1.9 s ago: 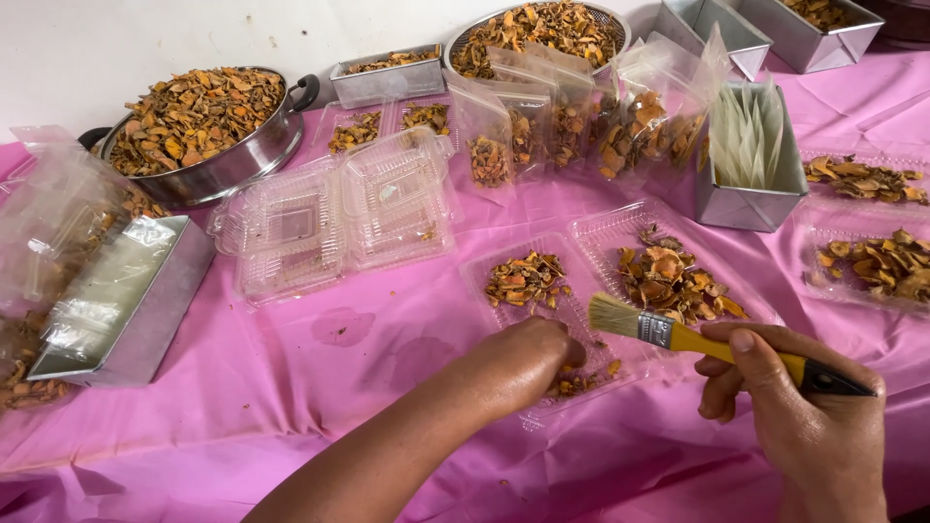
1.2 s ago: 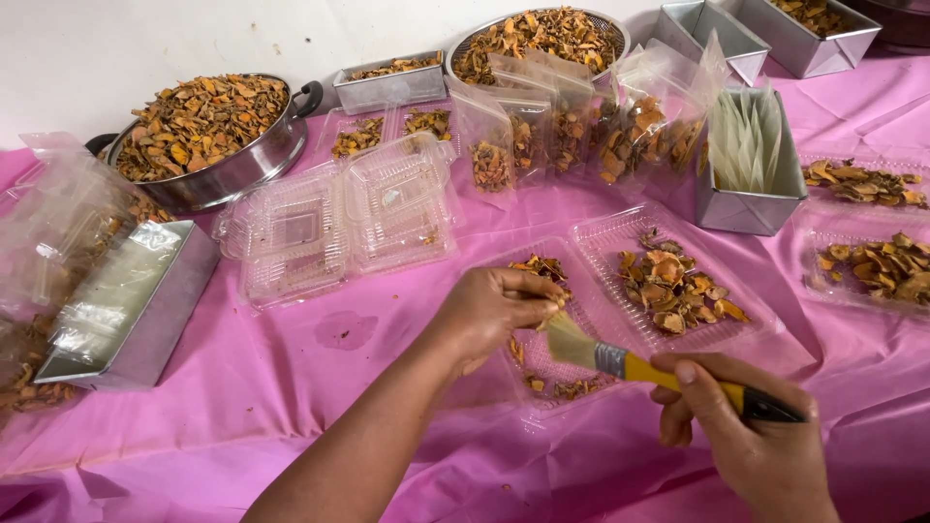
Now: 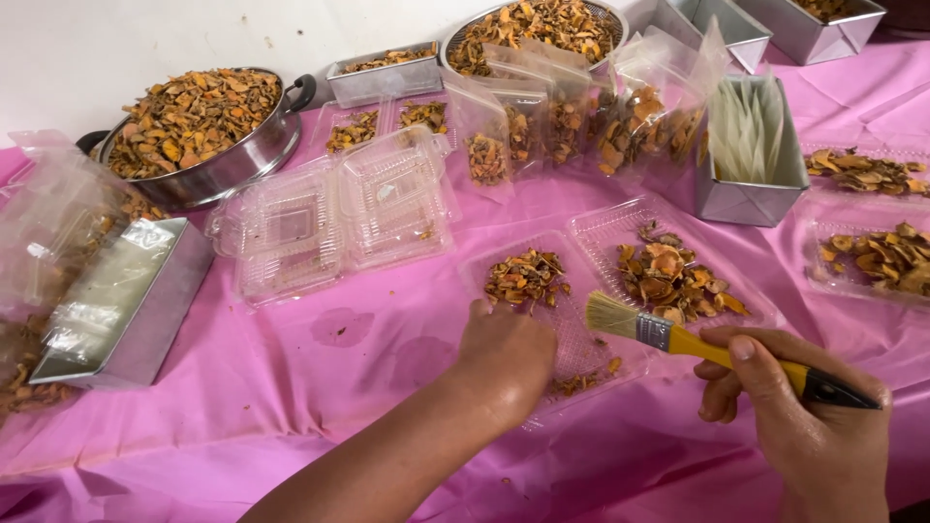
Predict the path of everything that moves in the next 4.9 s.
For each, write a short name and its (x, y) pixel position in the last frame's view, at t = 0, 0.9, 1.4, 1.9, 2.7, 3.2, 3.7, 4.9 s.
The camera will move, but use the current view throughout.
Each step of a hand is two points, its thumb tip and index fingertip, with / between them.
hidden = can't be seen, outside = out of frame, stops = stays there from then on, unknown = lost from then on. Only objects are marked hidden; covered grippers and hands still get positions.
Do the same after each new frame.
yellow-handled paintbrush: (712, 349) (730, 340) (704, 339) (721, 343) (689, 338) (640, 308) (628, 307) (622, 309)
left hand: (509, 374)/(526, 379) (540, 373)/(548, 365) (544, 255)/(550, 245) (526, 374)/(541, 388) (558, 403)/(556, 403) (573, 369)/(578, 378) (591, 353)/(579, 357) (558, 362)/(550, 373)
right hand: (737, 338)/(710, 329) (763, 336)/(736, 321) (730, 330)/(702, 323) (749, 330)/(721, 322) (700, 336)/(682, 330) (656, 298)/(637, 300) (645, 303)/(633, 305) (636, 307)/(629, 304)

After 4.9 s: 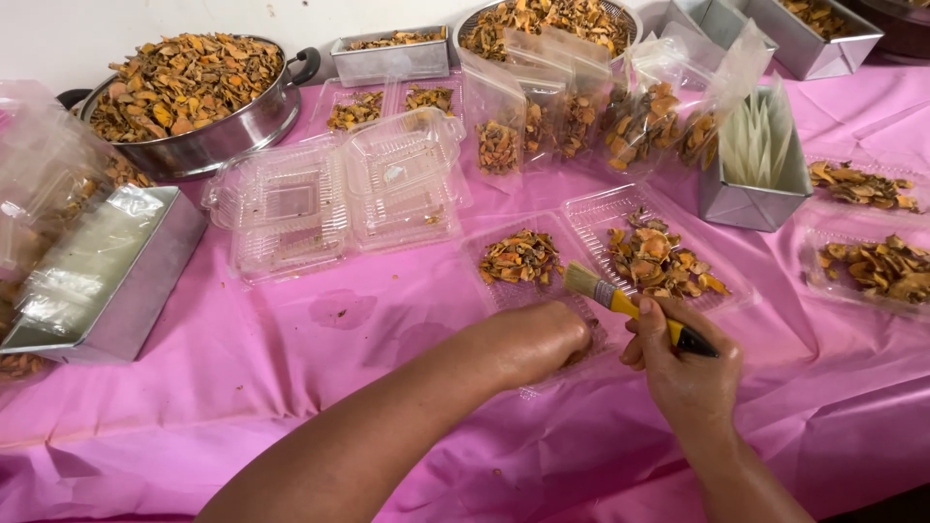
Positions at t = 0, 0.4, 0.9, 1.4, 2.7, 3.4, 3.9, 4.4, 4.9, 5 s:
yellow-handled paintbrush: (632, 307) (686, 306) (670, 326) (692, 326) (705, 192) (901, 223) (888, 212) (872, 198) (849, 178) (849, 178)
small empty clear zip bag: hidden hidden hidden hidden hidden hidden hidden outside (508, 134) (488, 156)
left hand: (564, 356)/(557, 367) (553, 331)/(568, 331) (538, 236)/(543, 220) (519, 285)/(552, 294) (574, 411)/(579, 392) (542, 283)/(545, 280) (505, 235)/(547, 202) (543, 188)/(551, 145) (457, 142)/(477, 91) (450, 154)/(488, 107)
right hand: (647, 305)/(638, 303) (712, 306)/(682, 295) (697, 326)/(667, 324) (705, 323)/(681, 312) (710, 214)/(688, 203) (851, 242)/(880, 204) (770, 152)/(787, 166) outside/(899, 91) (607, 167)/(582, 167) (578, 185)/(560, 190)

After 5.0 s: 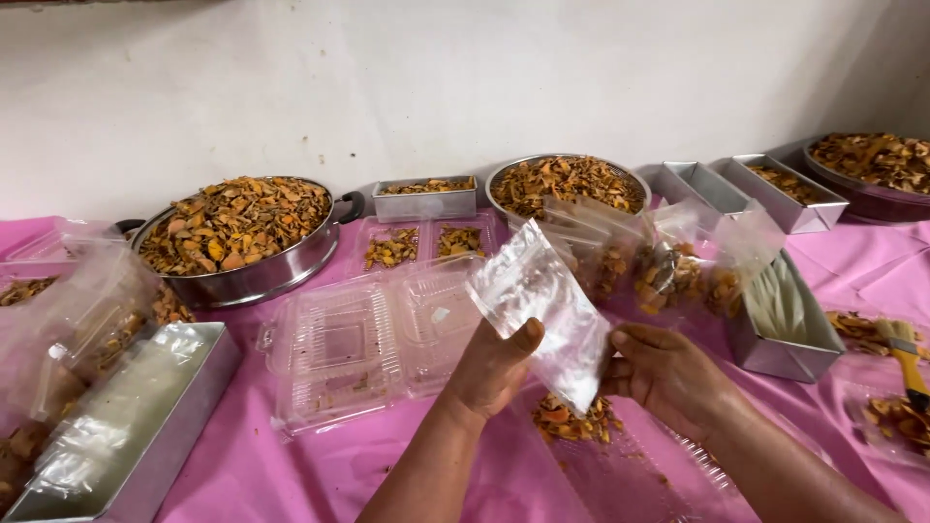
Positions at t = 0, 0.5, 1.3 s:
small empty clear zip bag: (541, 312) (578, 344) (611, 349)
left hand: (533, 330)/(543, 271) (571, 389)/(554, 252) (635, 438)/(587, 284)
right hand: (621, 338)/(602, 340) (603, 355)/(584, 361) (635, 356)/(608, 330)

